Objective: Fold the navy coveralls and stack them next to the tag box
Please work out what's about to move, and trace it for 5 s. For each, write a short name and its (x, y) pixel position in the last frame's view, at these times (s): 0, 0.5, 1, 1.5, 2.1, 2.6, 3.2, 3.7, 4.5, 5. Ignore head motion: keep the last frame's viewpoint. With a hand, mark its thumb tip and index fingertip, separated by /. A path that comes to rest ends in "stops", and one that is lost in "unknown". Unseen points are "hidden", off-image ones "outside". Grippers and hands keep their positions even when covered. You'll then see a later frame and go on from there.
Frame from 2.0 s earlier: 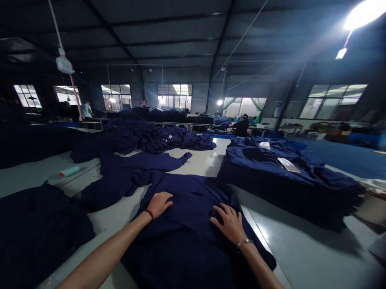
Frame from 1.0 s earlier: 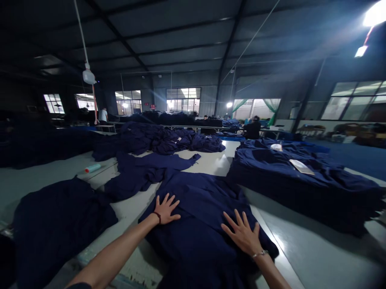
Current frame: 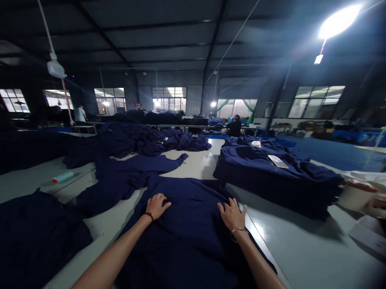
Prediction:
navy coverall with hang tags: (190, 231) (188, 228) (189, 213) (190, 212) (190, 225) (189, 226) (186, 212) (187, 221) (187, 224) (188, 220)
left hand: (171, 203)/(168, 199) (168, 196)/(163, 191) (168, 186)/(162, 181) (186, 188)/(185, 185) (183, 216)/(185, 204) (181, 230)/(181, 211) (178, 205)/(176, 194) (176, 220)/(179, 206) (168, 261)/(176, 257) (173, 267)/(174, 264)
right hand: (219, 203)/(222, 204) (216, 200)/(219, 198) (213, 189)/(216, 184) (197, 189)/(198, 184) (197, 214)/(196, 204) (198, 229)/(199, 214) (191, 203)/(193, 194) (195, 217)/(195, 206) (206, 260)/(200, 253) (202, 257)/(200, 262)

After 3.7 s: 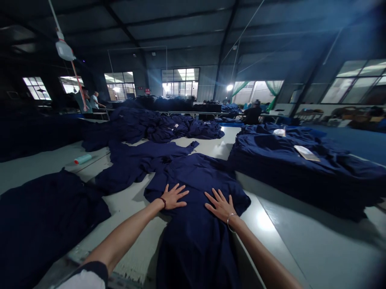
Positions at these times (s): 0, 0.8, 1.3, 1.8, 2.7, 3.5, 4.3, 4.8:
navy coverall with hang tags: (197, 207) (198, 211) (199, 207) (199, 199) (200, 197) (202, 194) (203, 198) (201, 197)
left hand: (187, 205)/(189, 192) (179, 242)/(187, 239) (184, 247)/(184, 244) (180, 202)/(184, 195) unknown
right hand: (206, 205)/(206, 194) (216, 246)/(210, 238) (212, 243)/(210, 246) (219, 199)/(217, 203) (217, 198)/(218, 202) (235, 192)/(229, 180) (227, 192)/(222, 188) (234, 198)/(231, 193)

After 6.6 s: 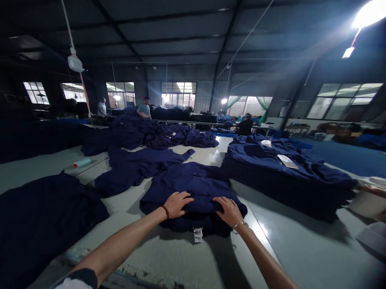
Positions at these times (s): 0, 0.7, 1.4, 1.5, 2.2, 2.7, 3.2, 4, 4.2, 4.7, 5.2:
navy coverall with hang tags: (194, 198) (192, 197) (193, 199) (193, 200) (192, 198) (193, 198) (193, 198) (192, 200) (191, 209) (190, 215) (190, 214)
left hand: (183, 212)/(193, 200) (190, 200)/(193, 199) (187, 195)/(192, 192) (193, 205)/(197, 198) (183, 206)/(194, 201) (176, 201)/(183, 201) (179, 215)/(191, 213) (191, 232)/(194, 203) (187, 247)/(193, 214) (189, 230)/(192, 208) (184, 246)/(190, 216)
right hand: (221, 212)/(212, 202) (204, 206)/(202, 200) (210, 202)/(207, 197) (210, 203)/(208, 198) (221, 215)/(211, 203) (231, 218)/(221, 209) (224, 216)/(215, 209) (198, 228)/(200, 204) (198, 244)/(199, 213) (195, 224)/(195, 209) (198, 240)/(195, 217)

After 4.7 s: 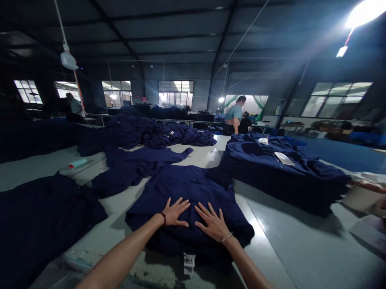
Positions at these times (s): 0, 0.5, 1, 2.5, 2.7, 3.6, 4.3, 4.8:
navy coverall with hang tags: (190, 214) (189, 213) (190, 212) (193, 211) (193, 207) (195, 207) (198, 197) (197, 199)
left hand: (189, 229)/(192, 206) (184, 245)/(190, 215) (172, 258)/(186, 234) (176, 216)/(187, 214) (180, 187)/(186, 186) (184, 181)/(184, 182) (187, 170)/(189, 170) (187, 179)/(189, 177)
right hand: (195, 223)/(194, 207) (198, 238)/(195, 216) (205, 264)/(195, 231) unknown

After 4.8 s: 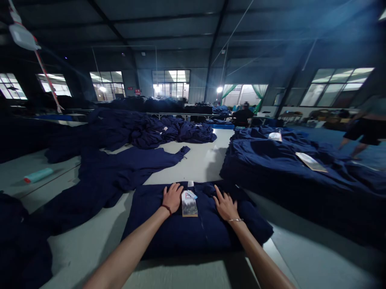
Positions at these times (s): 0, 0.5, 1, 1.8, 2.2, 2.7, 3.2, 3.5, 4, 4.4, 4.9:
navy coverall with hang tags: (194, 221) (193, 265) (198, 269) (188, 259) (189, 259) (189, 261) (196, 259) (194, 259) (196, 259) (197, 261) (194, 270)
left hand: (181, 193)/(184, 189) (175, 220)/(180, 208) (165, 201)/(165, 199) (205, 211)/(209, 207) (205, 206)/(204, 209) (218, 210)/(218, 205) (182, 200)/(179, 201) (172, 203)/(171, 200) (185, 222)/(179, 216) (189, 223)/(189, 220) (185, 220)/(187, 216)
right hand: (215, 197)/(214, 186) (228, 233)/(225, 224) (230, 211)/(229, 207) (238, 229)/(239, 235) (253, 234)/(251, 242) (243, 235)/(244, 241) (230, 217)/(231, 210) (238, 227)/(230, 219) (204, 228)/(205, 213) (207, 212)/(199, 210) (204, 224)/(200, 218)

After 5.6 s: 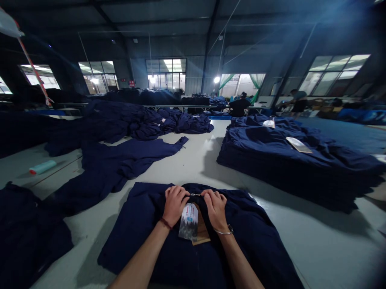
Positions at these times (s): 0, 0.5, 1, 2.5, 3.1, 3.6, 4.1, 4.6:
navy coverall with hang tags: (194, 237) (195, 238) (195, 236) (195, 232) (199, 232) (195, 229) (193, 231) (190, 230)
left hand: (188, 197)/(190, 196) (189, 200)/(191, 202) (183, 194)/(185, 189) (178, 204)/(175, 193) (183, 201)/(185, 199) (182, 205)/(186, 193) (173, 213)/(176, 203) (192, 205)/(197, 200)
right hand: (207, 194)/(200, 197) (203, 195)/(199, 207) (206, 194)/(206, 189) (210, 193)/(218, 198) (215, 189)/(215, 190) (208, 201)/(205, 193) (218, 212)/(218, 203) (230, 219)/(226, 207)

